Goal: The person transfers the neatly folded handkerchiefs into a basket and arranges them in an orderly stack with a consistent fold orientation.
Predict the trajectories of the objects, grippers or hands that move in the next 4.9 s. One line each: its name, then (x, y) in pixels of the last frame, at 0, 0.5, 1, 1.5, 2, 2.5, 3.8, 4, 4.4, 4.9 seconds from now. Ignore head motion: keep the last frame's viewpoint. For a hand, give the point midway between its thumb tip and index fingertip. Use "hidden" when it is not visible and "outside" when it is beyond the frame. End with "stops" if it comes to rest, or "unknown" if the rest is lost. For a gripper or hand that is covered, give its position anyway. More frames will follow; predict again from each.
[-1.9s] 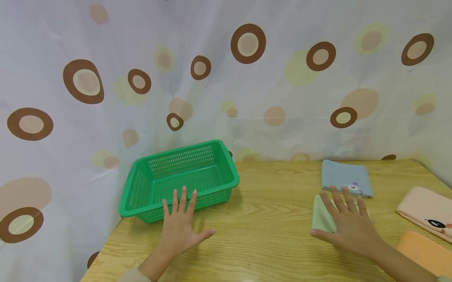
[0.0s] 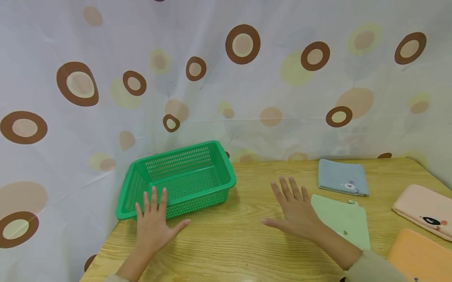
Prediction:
left hand: (184, 202) (179, 199) (173, 197) unknown
right hand: (270, 197) (258, 194) (248, 190) (240, 189) (231, 180) (231, 170) unknown

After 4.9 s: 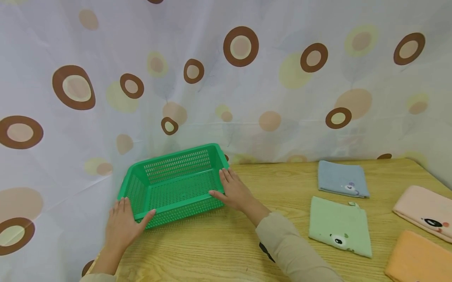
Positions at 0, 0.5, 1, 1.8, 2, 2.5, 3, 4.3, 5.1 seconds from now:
green plastic basket: (177, 184) (178, 184) (180, 183) (182, 183) (183, 184) (185, 183) (186, 183) (191, 182) (193, 182)

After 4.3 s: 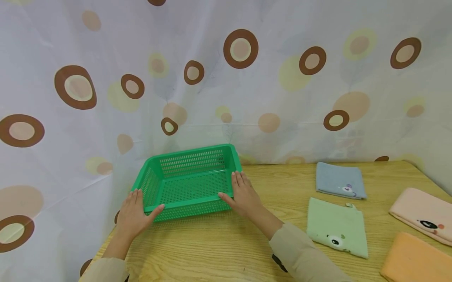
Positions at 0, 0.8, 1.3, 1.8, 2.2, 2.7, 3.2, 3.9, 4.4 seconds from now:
green plastic basket: (190, 182) (193, 182) (194, 182) (196, 182) (197, 182) (199, 182) (201, 183) stops

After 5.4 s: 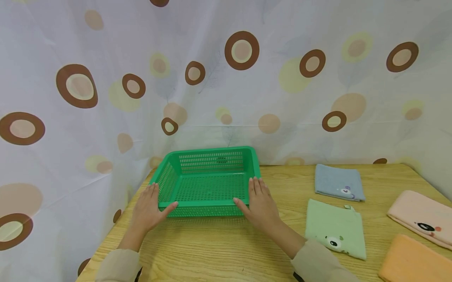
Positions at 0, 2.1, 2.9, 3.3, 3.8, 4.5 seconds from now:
green plastic basket: (208, 183) hidden (217, 182) (220, 182) (223, 182) (225, 182)

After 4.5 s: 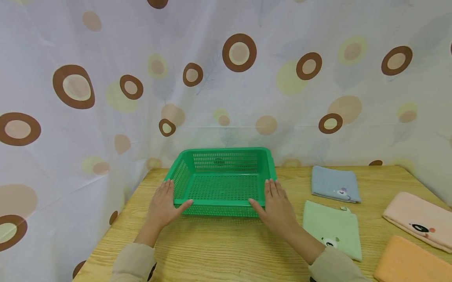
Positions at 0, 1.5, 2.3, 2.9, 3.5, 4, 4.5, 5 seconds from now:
green plastic basket: (222, 183) (229, 183) (233, 183) (236, 184) (239, 184) (243, 183) stops
right hand: (263, 189) (270, 188) (275, 188) unknown

